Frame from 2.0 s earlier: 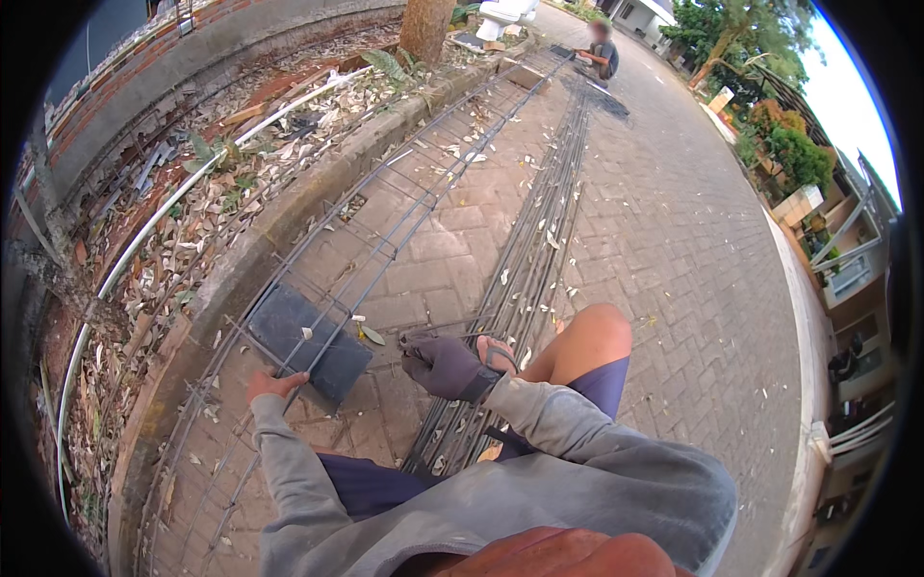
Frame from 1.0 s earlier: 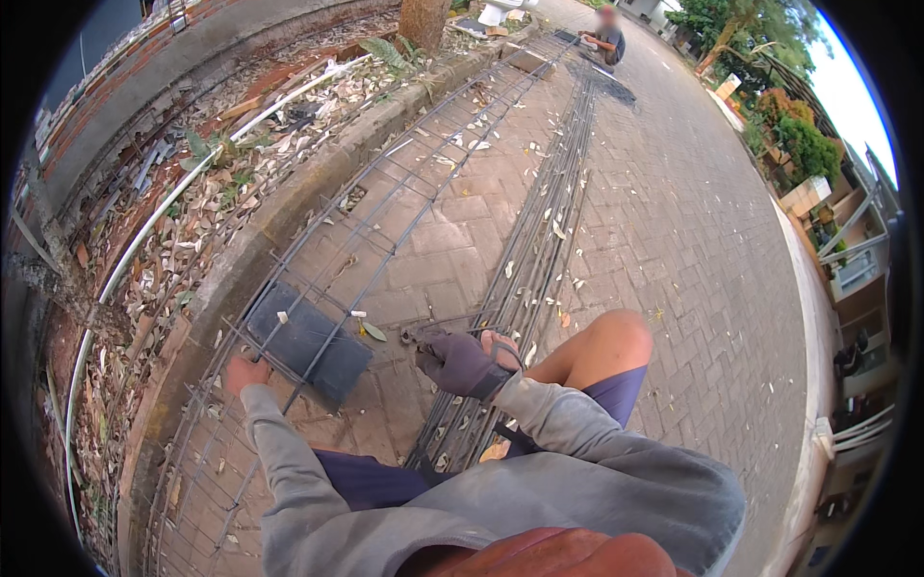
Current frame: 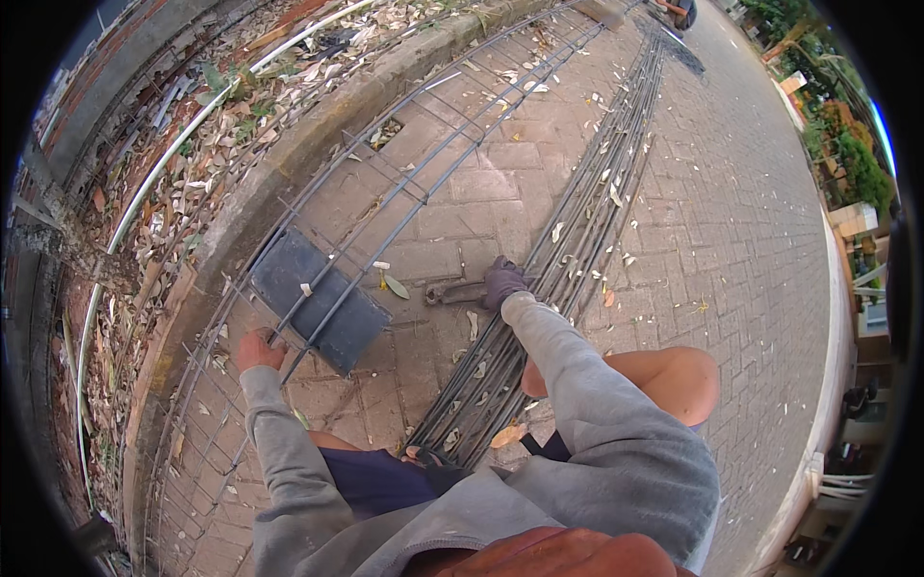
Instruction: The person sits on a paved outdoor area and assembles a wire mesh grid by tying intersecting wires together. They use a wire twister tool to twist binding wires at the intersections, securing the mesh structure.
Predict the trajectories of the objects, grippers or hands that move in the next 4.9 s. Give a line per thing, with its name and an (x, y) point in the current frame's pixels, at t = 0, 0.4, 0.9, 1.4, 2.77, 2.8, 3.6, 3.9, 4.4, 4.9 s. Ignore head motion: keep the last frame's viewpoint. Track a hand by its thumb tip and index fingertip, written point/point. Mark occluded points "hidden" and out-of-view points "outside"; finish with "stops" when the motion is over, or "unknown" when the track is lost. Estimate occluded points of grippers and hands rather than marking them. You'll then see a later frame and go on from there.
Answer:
long steel pincers: (465, 291) (495, 269) (709, 310) hidden outside outside (616, 49) (620, 42) stops
left hand: (283, 344)/(269, 332) (223, 333)/(213, 326) (607, 365)/(590, 329) (809, 146)/(787, 129) (668, 4)/(657, 6) (672, 9)/(660, 11) (571, 57)/(564, 58) (585, 54)/(576, 56) stops
right hand: (486, 293)/(498, 271) (523, 274)/(513, 265) (684, 357)/(694, 355) (803, 298)/(791, 322) (686, 29)/(693, 38) (681, 29)/(688, 38) (606, 74)/(608, 76) (609, 64)/(607, 64) (604, 67)/(605, 68) (617, 41)/(618, 44)

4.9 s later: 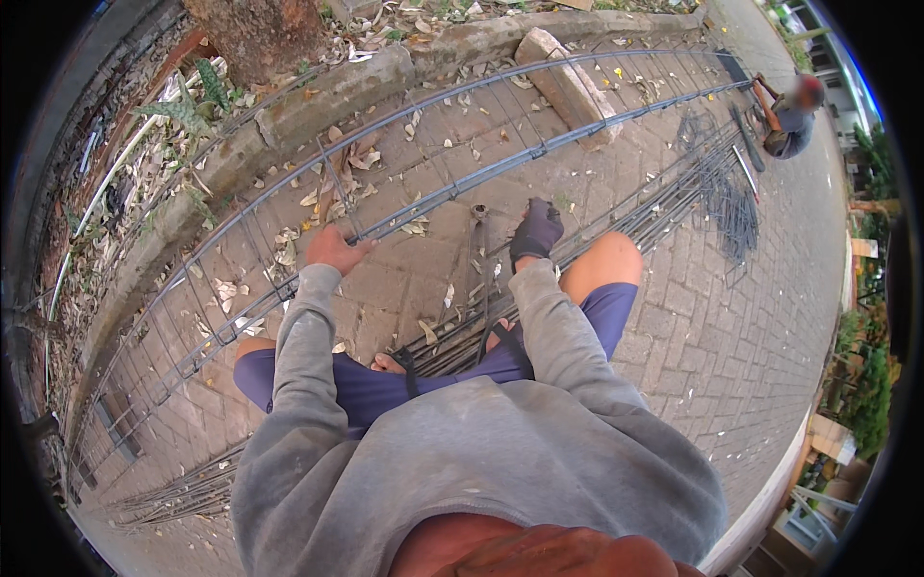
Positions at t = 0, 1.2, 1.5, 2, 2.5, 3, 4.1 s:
small bundle of binding wire: hidden (466, 254) (459, 240) (383, 237) (363, 238) stops
left hand: (373, 243)/(347, 251) (368, 251)/(358, 247) (376, 247)/(361, 251) (368, 232)/(364, 232) (363, 244)/(364, 234) (369, 244)/(359, 239) (369, 236)/(357, 237)
right hand: (536, 196)/(530, 207) (466, 260)/(471, 255) (454, 249)/(462, 245) (388, 243)/(390, 240) (375, 239)/(381, 246) (370, 240)/(370, 246) (372, 240)/(368, 246)

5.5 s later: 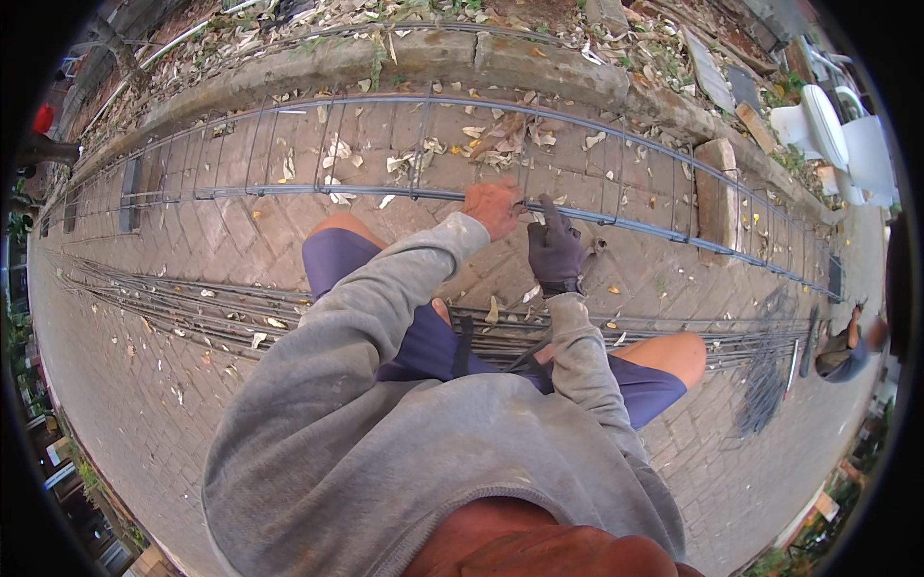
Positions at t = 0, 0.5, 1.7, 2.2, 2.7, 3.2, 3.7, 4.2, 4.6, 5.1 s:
small bundle of binding wire: (525, 206) (530, 207) (533, 218) (537, 215) (524, 201) (518, 204) (505, 188) stops
left hand: (522, 210)/(517, 203) (524, 211)/(517, 203) (519, 211)/(511, 201) (519, 211)/(511, 204) (523, 211)/(516, 205) (516, 208)/(512, 204) (509, 213)/(502, 174) (503, 211)/(503, 180) (501, 207)/(502, 180) (502, 204)/(508, 190)
right hand: (536, 223)/(549, 188) (537, 222)/(549, 201) (529, 233)/(537, 220) (562, 225)/(574, 215) (538, 201)/(535, 195) (521, 206)/(526, 207) (508, 208)/(515, 206) (507, 205)/(512, 200) (506, 207)/(508, 201) (510, 200)/(511, 196)

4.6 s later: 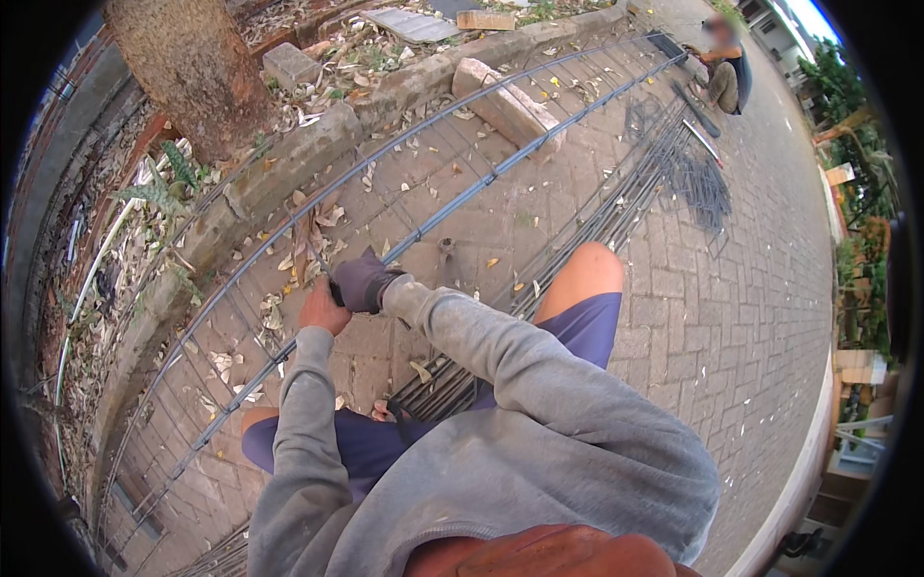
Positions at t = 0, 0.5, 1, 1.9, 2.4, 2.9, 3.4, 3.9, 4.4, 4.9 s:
long steel pincers: (449, 267) (449, 267) (449, 267) (449, 267) (449, 267) (449, 267) (446, 274) (468, 293) (340, 207) (328, 235)
small bundle of binding wire: (333, 291) (330, 291) (342, 310) (335, 313) (353, 327) (326, 315) (353, 353) stops
left hand: (347, 301)/(330, 281) (345, 299)/(342, 283) (344, 283)/(344, 290) (350, 282)/(348, 287) (353, 282)/(352, 290) (356, 281)/(353, 285) (358, 287)/(352, 295) stops
right hand: (347, 300)/(347, 292) (343, 294)/(343, 288) (363, 304)/(368, 302) (354, 309)/(364, 298) (392, 325)/(392, 313) (355, 291)/(361, 296) (433, 289)/(461, 281) (470, 289)/(467, 296) (343, 206)/(346, 214) (324, 221)/(327, 231)

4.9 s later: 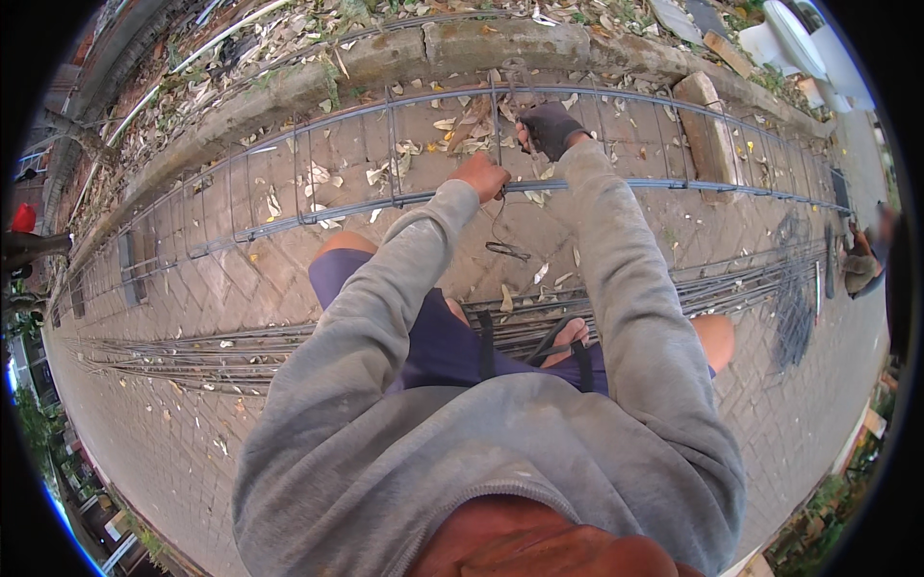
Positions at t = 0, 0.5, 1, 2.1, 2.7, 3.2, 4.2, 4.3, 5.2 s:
long steel pincers: (523, 127) (600, 245) (547, 246) (551, 256) (545, 247) (546, 266) (546, 264) (546, 262) (567, 244)
left hand: (502, 184)/(496, 193) (502, 176)/(494, 189) (496, 171)/(488, 187) (503, 181)/(499, 187) (498, 186)/(510, 185) (495, 206)/(500, 189) (503, 205)/(499, 188) (504, 207)/(498, 192) (514, 169)/(505, 186)
right hand: (516, 113)/(513, 122) (570, 297)/(577, 295) (541, 291)/(545, 298) (566, 314)/(573, 274) (567, 304)/(569, 262) (551, 326)/(548, 305) (571, 331)/(565, 328) (574, 330)/(570, 326) (605, 322)/(609, 243)

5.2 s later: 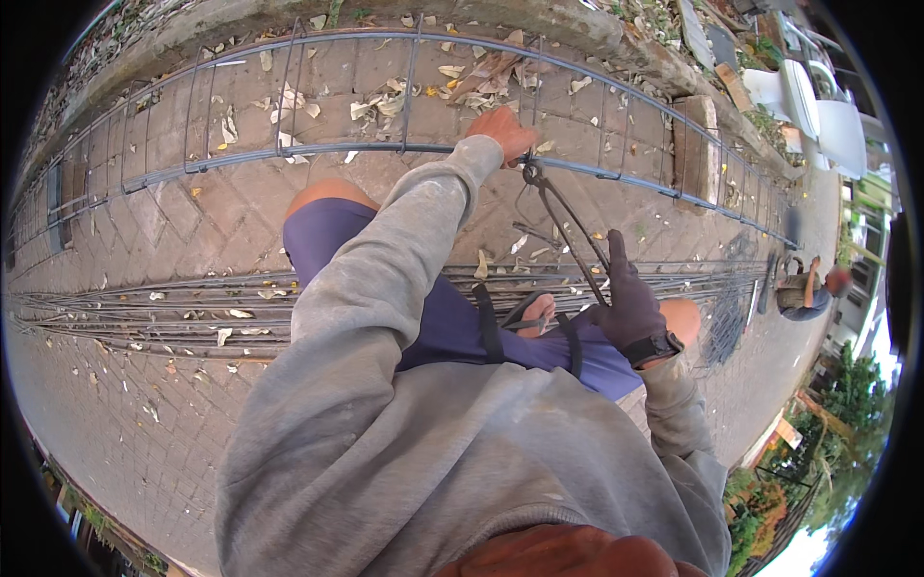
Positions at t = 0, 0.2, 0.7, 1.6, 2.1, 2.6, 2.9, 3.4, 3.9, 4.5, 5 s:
long steel pincers: (569, 226) (574, 219) (590, 203) (532, 216) (529, 218) (538, 216) (566, 239) (612, 212) (650, 148) (615, 233) (646, 228)
small bundle of binding wire: (531, 231) (531, 231) (531, 231) (531, 231) (531, 231) (531, 231) (535, 218) (542, 196) (638, 104) (696, 125) (697, 64)
left hand: (530, 139)/(512, 152) (537, 133)/(514, 152) (536, 137)/(517, 149) (548, 265)/(563, 262) (563, 274)/(578, 268) (557, 300)/(559, 287) (546, 204)/(529, 184) (535, 161)/(539, 155) (651, 44)/(641, 46) (694, 72)/(669, 42) (691, 65)/(681, 26)
right hand: (601, 310)/(619, 237) (621, 301)/(626, 256) (652, 284)/(654, 249) (552, 294)/(547, 306) (548, 294)/(544, 304) (551, 307)/(544, 300) (598, 317)/(579, 321) (617, 284)/(599, 239) (633, 179)/(649, 149) (645, 276)/(645, 235) (716, 137)/(702, 129)

